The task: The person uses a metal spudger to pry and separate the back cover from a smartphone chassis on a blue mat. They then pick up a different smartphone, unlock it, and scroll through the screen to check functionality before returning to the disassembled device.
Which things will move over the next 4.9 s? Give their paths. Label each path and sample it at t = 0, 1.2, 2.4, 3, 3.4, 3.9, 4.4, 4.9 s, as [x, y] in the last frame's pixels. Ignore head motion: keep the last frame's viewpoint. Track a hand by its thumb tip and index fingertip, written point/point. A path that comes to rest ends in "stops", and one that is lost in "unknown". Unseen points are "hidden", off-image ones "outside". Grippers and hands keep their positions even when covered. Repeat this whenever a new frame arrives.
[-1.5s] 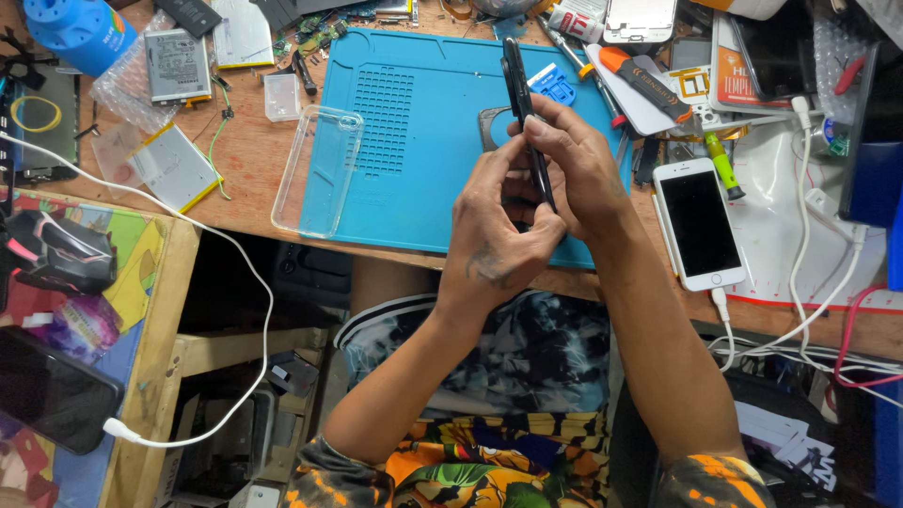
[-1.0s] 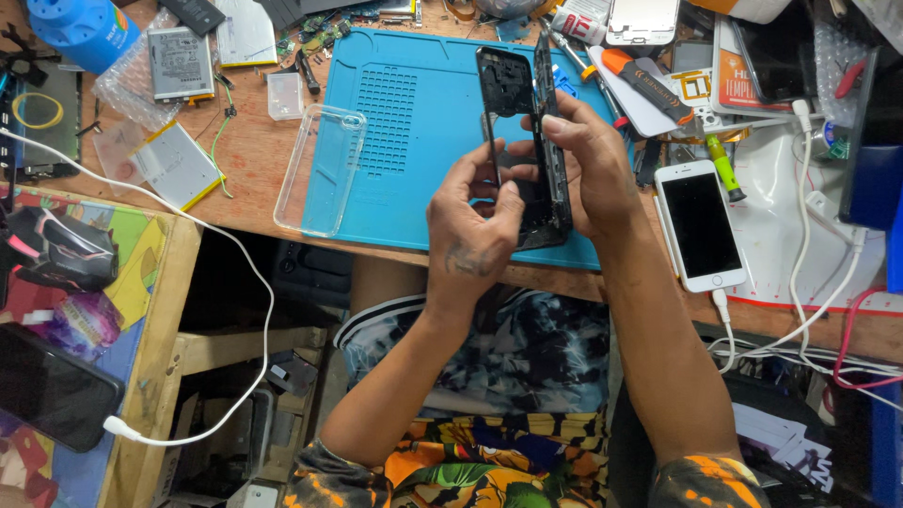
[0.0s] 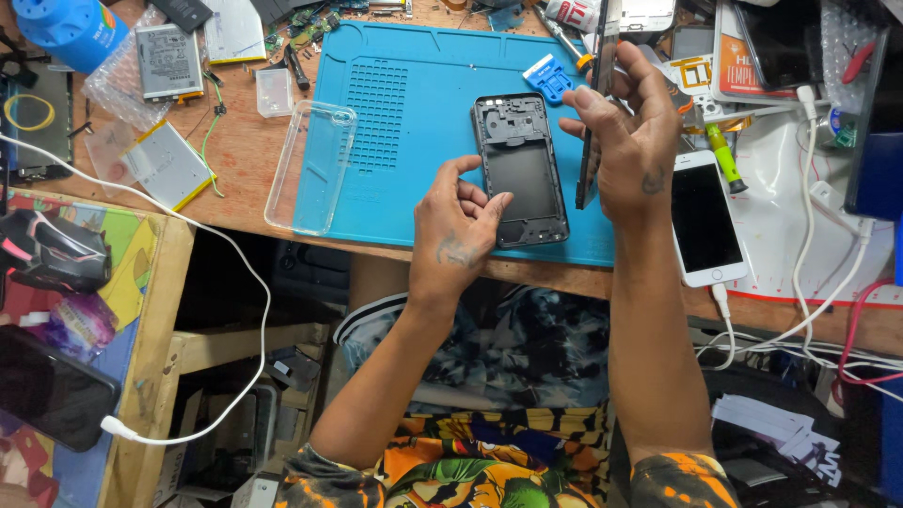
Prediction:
phone chassis with orange flex cable: [598, 99] [601, 110] [594, 144] [597, 187] [573, 185] [559, 181] [560, 183] [570, 182]
black plastic phone midframe: [519, 168] [418, 149] [407, 139] stops
dark back cover with round cutout: [522, 172] [522, 172] [494, 180] [461, 182] [475, 180] stops
left hand: [508, 196]/[480, 163] [402, 176]/[377, 141] [521, 259]/[514, 232] [499, 261]/[481, 252] [495, 250]/[481, 250] [491, 249]/[475, 242] [488, 257]/[478, 239] [494, 256]/[476, 257]
right hand: [586, 94]/[612, 46] [656, 77]/[570, 61] [601, 138]/[578, 109] [592, 183]/[632, 128] [544, 195]/[610, 126] [538, 220]/[599, 154] [547, 265]/[582, 202] [626, 157]/[640, 137]

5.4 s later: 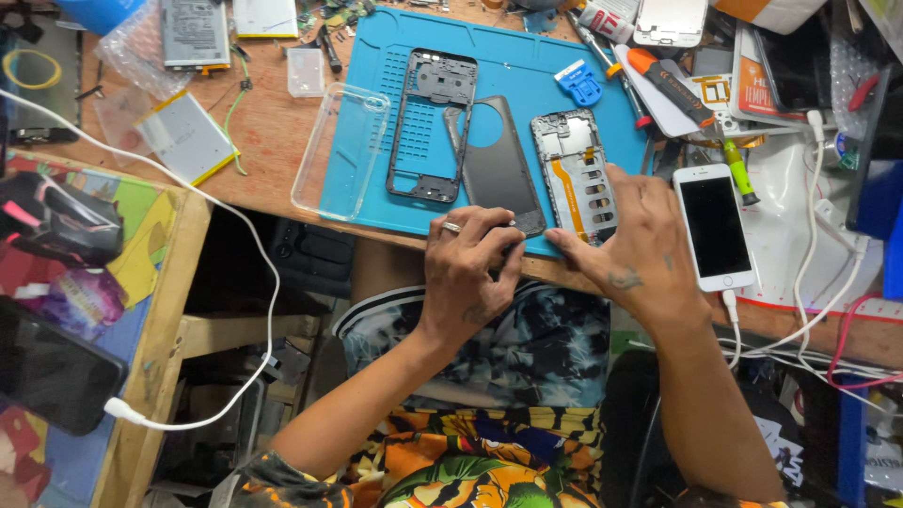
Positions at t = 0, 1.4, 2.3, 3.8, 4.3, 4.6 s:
phone chassis with orange flex cable: [576, 179] [425, 81] [426, 99] stops
metal tweezers: [646, 157] [646, 157] hidden [645, 231] [656, 257] [629, 293]
left hand: [520, 247]/[516, 239] [512, 251]/[515, 243] [532, 258]/[528, 227] [548, 250]/[553, 225] [549, 241]/[553, 226] [516, 229]/[543, 195]
right hand: [552, 237]/[609, 162] [414, 133]/[467, 56] [637, 164]/[649, 154] [689, 250]/[696, 234] [611, 227]/[616, 210] [601, 263]/[611, 252]

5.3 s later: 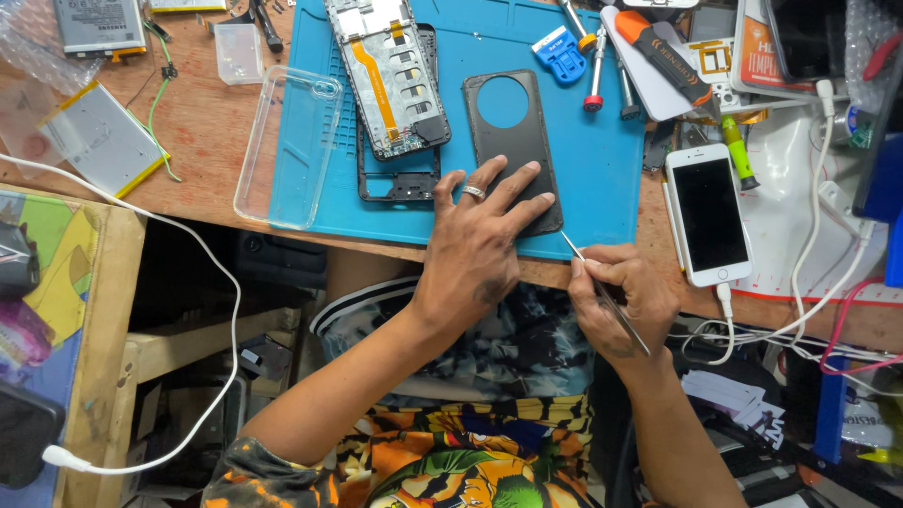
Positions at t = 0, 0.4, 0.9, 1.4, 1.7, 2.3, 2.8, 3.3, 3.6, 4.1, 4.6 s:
metal tweezers: [607, 294] [588, 289] [585, 286] [591, 292] [591, 295] [594, 304] [580, 300] [593, 299] [586, 296] [571, 295] [595, 299]
left hand: [502, 234]/[545, 195] [505, 234]/[544, 193] [506, 232]/[545, 193] [543, 247]/[542, 201] [540, 239]/[547, 200] [535, 240]/[543, 209] [524, 241]/[543, 209] [527, 232]/[545, 196] [523, 231]/[537, 205] [523, 239]/[538, 211] [527, 233]/[538, 209]
right hand: [575, 254]/[594, 268] [562, 256]/[579, 268] [558, 258]/[566, 259] [558, 260]/[575, 266] [558, 263]/[577, 271] [567, 274]/[587, 280] [548, 263]/[569, 278] [564, 261]/[587, 271] [554, 265]/[575, 279] [546, 258]/[555, 270] [564, 269]/[582, 279]

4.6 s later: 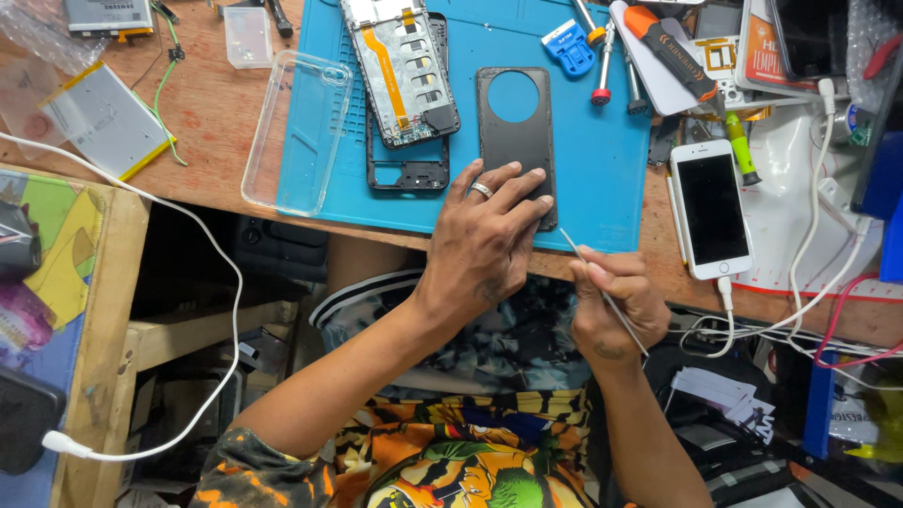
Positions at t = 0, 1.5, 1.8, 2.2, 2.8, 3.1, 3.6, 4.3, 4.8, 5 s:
metal tweezers: [604, 292] [588, 295] [589, 295] [579, 293] [589, 292] [584, 293] [574, 286] [586, 292] stops
right hand: [572, 263]/[590, 273] [557, 261]/[575, 276] [555, 259]/[576, 274] [548, 256]/[567, 271] [556, 254]/[576, 269] [555, 255]/[573, 272] [548, 254]/[566, 269] [556, 252]/[574, 271] [559, 257]/[573, 269] [559, 258]/[580, 273]

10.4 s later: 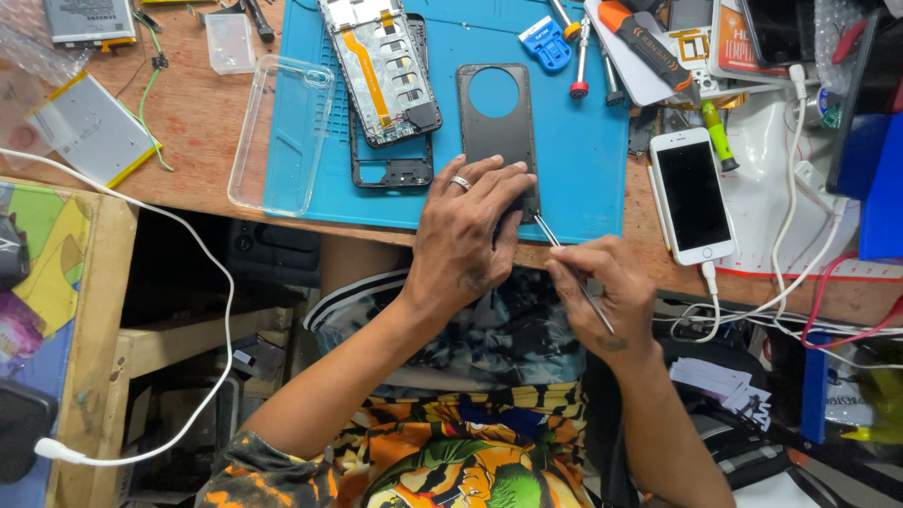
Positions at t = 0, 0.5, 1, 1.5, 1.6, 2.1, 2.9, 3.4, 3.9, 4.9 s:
metal tweezers: [576, 274] [596, 255] [593, 212] [586, 213] [586, 212] [590, 211] [584, 216] [584, 215] [580, 221] [583, 226]
left hand: [514, 216]/[527, 180] [499, 212]/[517, 189] [503, 205]/[513, 200] [504, 204]/[514, 199] [504, 205]/[513, 200] [506, 213]/[518, 200] [508, 211]/[519, 200] [524, 228]/[520, 193] [522, 222]/[521, 184] [523, 222]/[521, 196]
right hand: [547, 265]/[558, 252] [596, 267]/[581, 245] [596, 235]/[562, 203] [577, 237]/[553, 205] [578, 248]/[553, 207] [582, 237]/[560, 207] [562, 229]/[559, 210] [556, 217]/[560, 209] [549, 239]/[551, 209] [548, 225]/[545, 205]

